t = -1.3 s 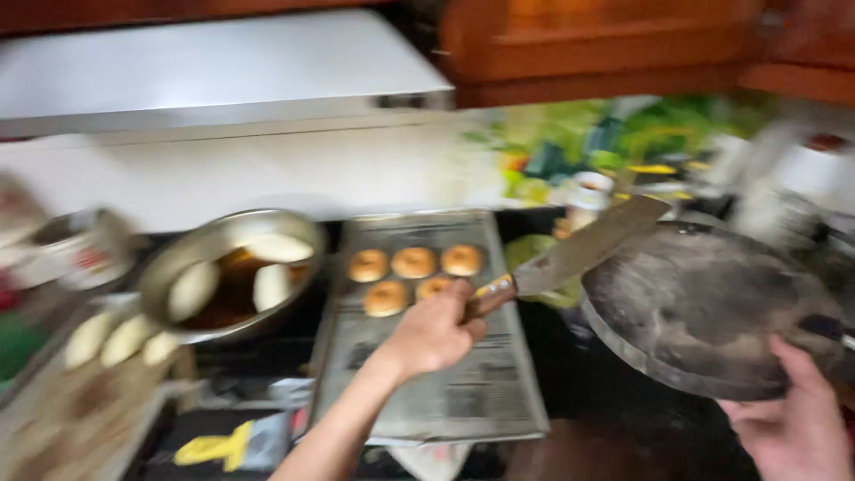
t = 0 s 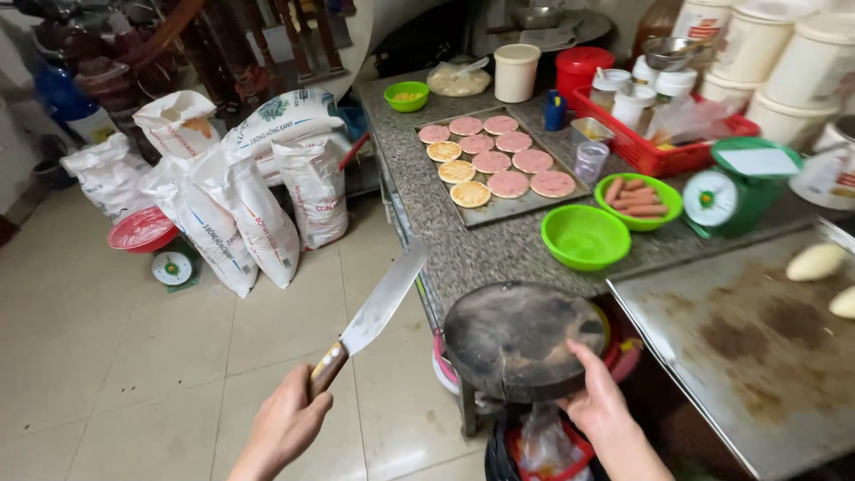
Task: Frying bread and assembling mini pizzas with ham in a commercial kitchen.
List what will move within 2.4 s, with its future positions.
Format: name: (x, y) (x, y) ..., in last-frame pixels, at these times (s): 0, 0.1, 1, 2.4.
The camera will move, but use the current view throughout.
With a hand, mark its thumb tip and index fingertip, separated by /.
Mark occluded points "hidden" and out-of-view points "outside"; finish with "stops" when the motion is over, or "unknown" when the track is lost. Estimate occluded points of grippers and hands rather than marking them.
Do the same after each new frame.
metal spatula with wooden handle: (370, 317) (368, 299) (411, 201) (486, 244)
round dark cutting board: (524, 339) (513, 318) (493, 280) (495, 268)
left hand: (321, 399)/(317, 393) (323, 373)/(318, 370) (361, 232)/(363, 232) (458, 286)/(455, 270)
right hand: (572, 347)/(559, 346) (555, 324)/(545, 323) (530, 292)/(523, 304) (551, 245)/(575, 246)

